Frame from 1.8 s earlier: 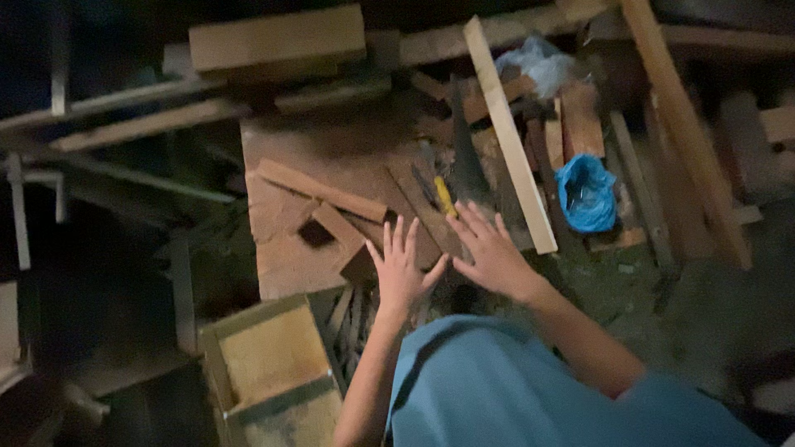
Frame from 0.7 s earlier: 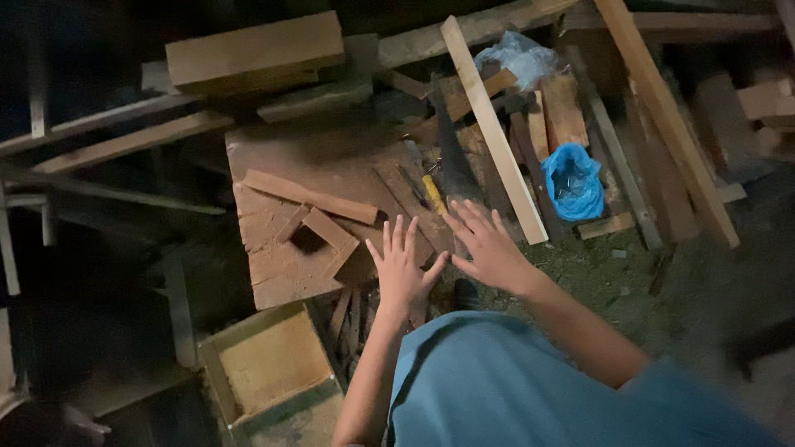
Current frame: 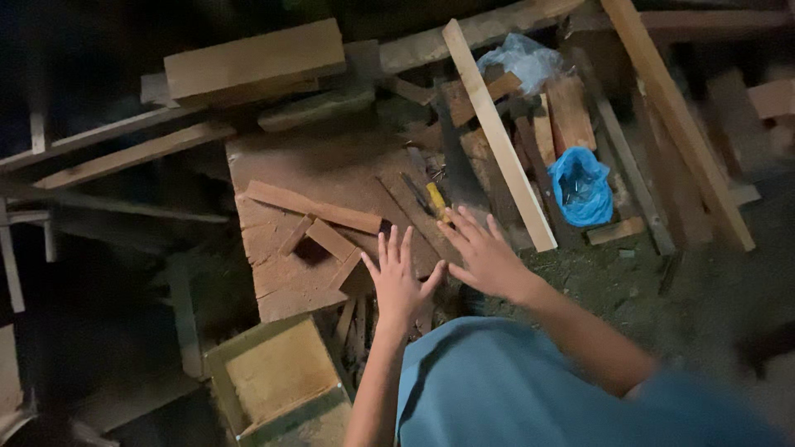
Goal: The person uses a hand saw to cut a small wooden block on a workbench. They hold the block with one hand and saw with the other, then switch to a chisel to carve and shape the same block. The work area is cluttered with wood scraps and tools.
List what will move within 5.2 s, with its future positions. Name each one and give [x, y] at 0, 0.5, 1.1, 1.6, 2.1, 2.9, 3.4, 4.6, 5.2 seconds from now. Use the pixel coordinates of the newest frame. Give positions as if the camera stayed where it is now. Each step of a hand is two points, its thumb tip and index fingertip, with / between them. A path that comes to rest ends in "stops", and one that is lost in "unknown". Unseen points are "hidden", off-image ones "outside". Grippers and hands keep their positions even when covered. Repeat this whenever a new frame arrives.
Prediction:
H-shaped wooden assembly: [330, 241] [330, 241] [333, 232] [347, 226] [380, 234] [328, 252] stops
hand saw: [460, 171] [460, 171] [460, 171] [460, 171] [460, 171] [476, 184] [503, 201] [429, 215] [421, 229]
short flat wooden strip: [407, 205] [407, 205] [407, 205] [407, 205] [407, 205] [407, 205] [414, 196] [387, 231] [383, 230]
left hand: [444, 264]/[406, 228] [424, 251]/[392, 227] [358, 229]/[317, 229] [363, 238]/[342, 230] [390, 251]/[374, 237] [422, 234]/[407, 224] [431, 223]/[404, 222] [377, 247]/[373, 236] [376, 246]/[374, 237]
right hand: [448, 267]/[443, 220] [435, 256]/[433, 217] [423, 250]/[426, 224] [423, 230]/[433, 208] [454, 237]/[467, 226] [462, 252]/[479, 251] [493, 234]/[489, 248] [489, 249]/[473, 272] [465, 283]/[473, 277]

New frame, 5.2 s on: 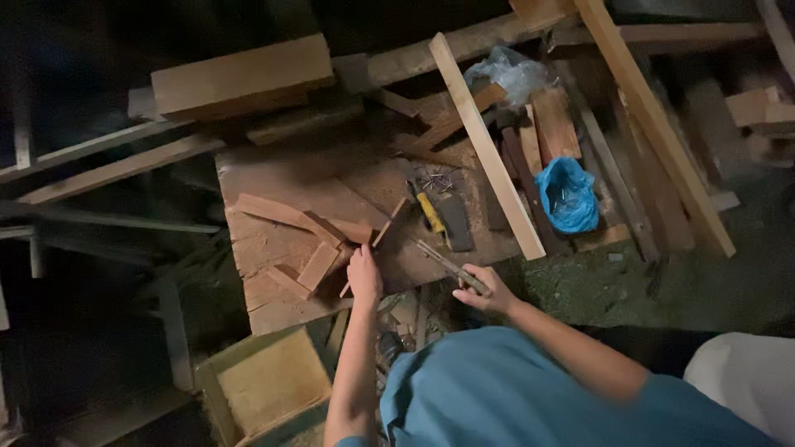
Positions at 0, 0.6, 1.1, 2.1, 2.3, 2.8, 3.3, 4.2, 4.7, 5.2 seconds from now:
hand saw: [416, 242] [410, 242] [413, 247] [421, 256] [415, 249] [419, 254] [417, 257] [413, 262] [413, 266] [409, 267]
short flat wooden strip: [375, 243] [376, 252] [377, 253] [373, 264] [390, 256] [368, 260] [383, 259] [378, 256] [373, 255] [372, 256]
left hand: [367, 260]/[365, 251] [393, 260]/[368, 248] [383, 262]/[366, 251] [393, 253]/[371, 249] [403, 256]/[383, 249] [382, 250]/[362, 249] [381, 258]/[380, 252] [378, 258]/[376, 246] stops
right hand: [457, 295]/[466, 289] [457, 289]/[468, 287] [462, 287]/[470, 287] [464, 297]/[476, 308] [455, 288]/[460, 294] [463, 293]/[474, 306] [456, 292]/[466, 298] [451, 301]/[463, 305] [454, 309]/[462, 313] [457, 313]/[466, 318]

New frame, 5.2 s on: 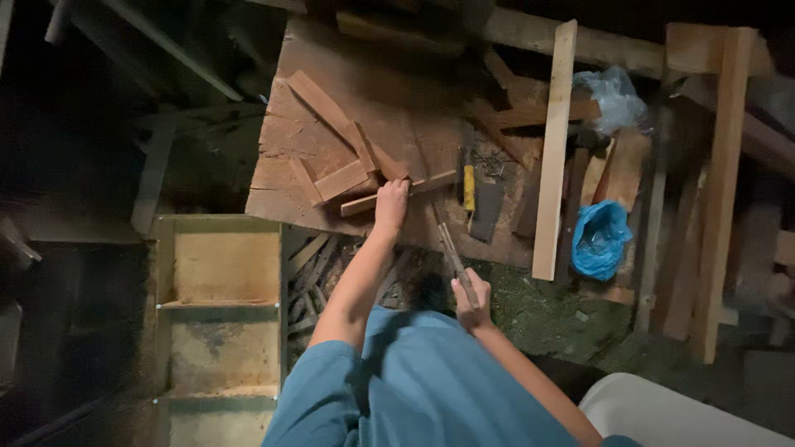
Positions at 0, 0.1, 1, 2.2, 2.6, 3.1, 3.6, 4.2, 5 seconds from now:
hand saw: [439, 217] [444, 215] [440, 191] [440, 212] [440, 207] [445, 219] [441, 210] [442, 221] [441, 214]
right hand: [460, 280]/[465, 289] [462, 280]/[467, 289] [457, 242]/[463, 247] [467, 271]/[468, 277] stops

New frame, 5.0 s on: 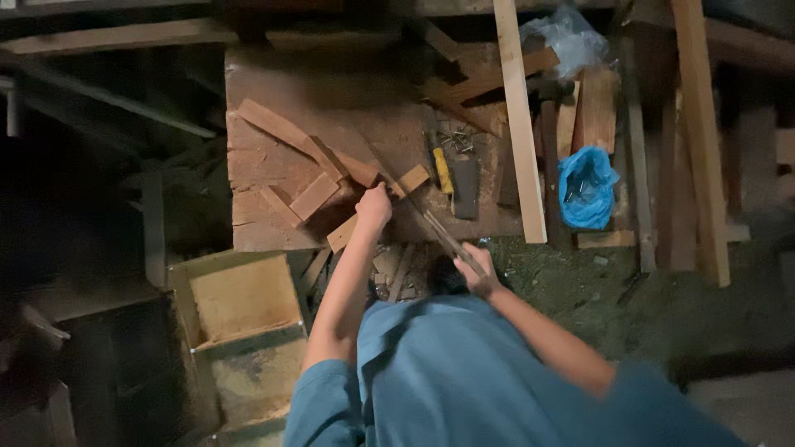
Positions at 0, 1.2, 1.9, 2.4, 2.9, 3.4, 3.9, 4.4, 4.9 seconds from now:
hand saw: [419, 209] [421, 209] [416, 200] [424, 209] [419, 206] [422, 211] [419, 215] [420, 210] [432, 226]
short flat wooden strip: [378, 207] [372, 205] [380, 212] [379, 212] [378, 213] [377, 214] [379, 220] [380, 218] [381, 244]
left hand: [380, 196]/[381, 187] [375, 194]/[377, 189] [383, 198]/[384, 194] [385, 198]/[384, 197] [385, 198]/[382, 196] [382, 198]/[381, 197] [384, 202]/[379, 201] [385, 204]/[377, 208] [387, 253]/[372, 239]
right hand: [457, 258]/[467, 262] [467, 267]/[472, 269] [463, 255]/[471, 259] [464, 256]/[471, 260] [464, 256]/[470, 261] [465, 257]/[472, 261] [466, 257]/[471, 261] [467, 262]/[475, 264] [482, 282]/[491, 282]

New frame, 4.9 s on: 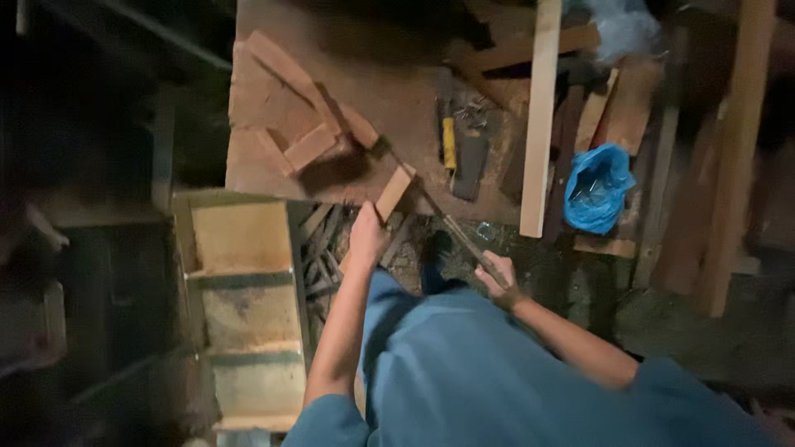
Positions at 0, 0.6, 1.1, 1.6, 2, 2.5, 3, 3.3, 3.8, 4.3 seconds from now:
hand saw: [434, 206] [399, 217] [378, 227] [381, 226] [385, 228] [382, 227] [367, 225] [357, 228] [349, 227] [369, 240]
short flat wooden strip: [379, 215] [358, 249] [355, 255] [361, 248] [359, 254] [359, 254] [360, 251] [365, 251] stops
left hand: [384, 225]/[371, 208] [348, 233]/[353, 243] [339, 241]/[346, 251] [346, 242]/[352, 251] [344, 242]/[351, 252] [340, 239]/[351, 252] [344, 240]/[355, 252] [344, 238]/[358, 250] [348, 242]/[360, 254] [359, 251]/[359, 255]
right hand: [474, 271]/[483, 272] [470, 244]/[476, 237] [425, 238]/[436, 232] [426, 235]/[432, 229] [435, 239]/[440, 236] [432, 243]/[439, 239] [411, 238]/[420, 233] [395, 239]/[406, 234] [377, 235]/[389, 231] [404, 245]/[417, 239]

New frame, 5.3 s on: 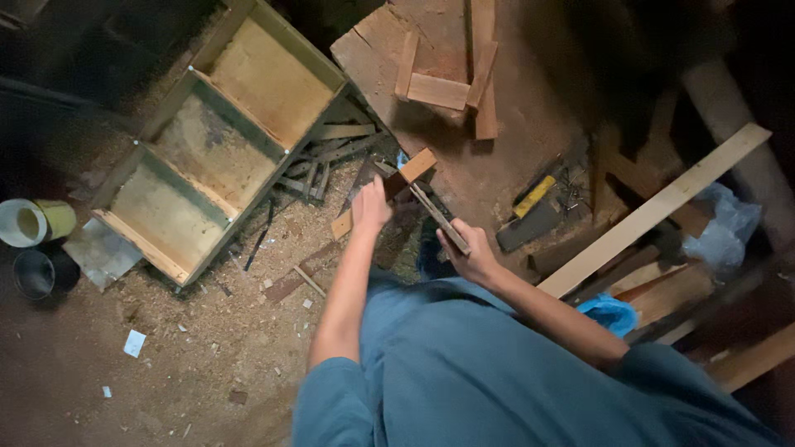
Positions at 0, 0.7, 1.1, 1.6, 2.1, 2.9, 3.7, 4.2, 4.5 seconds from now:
hand saw: [420, 196] [418, 190] [418, 187] [418, 186] [413, 176] [412, 181] [404, 166] stops
short flat wooden strip: [384, 192] [383, 195] [384, 194] [384, 194] [383, 196] [381, 199] [378, 199] [374, 208] [374, 199]
left hand: [389, 199]/[378, 181] [380, 183]/[378, 184] [383, 187]/[379, 186] [381, 185]/[380, 188] [385, 192]/[380, 189] [383, 188]/[380, 190] [379, 192]/[377, 194] [380, 194]/[376, 192] [375, 187]/[373, 187]
right hand: [438, 232]/[449, 238] [436, 219]/[439, 217] [430, 212]/[436, 213] [427, 213]/[435, 210] [423, 197]/[434, 198] [421, 196]/[426, 193] [413, 190]/[419, 179] [403, 183]/[410, 180] [415, 188]/[413, 180]

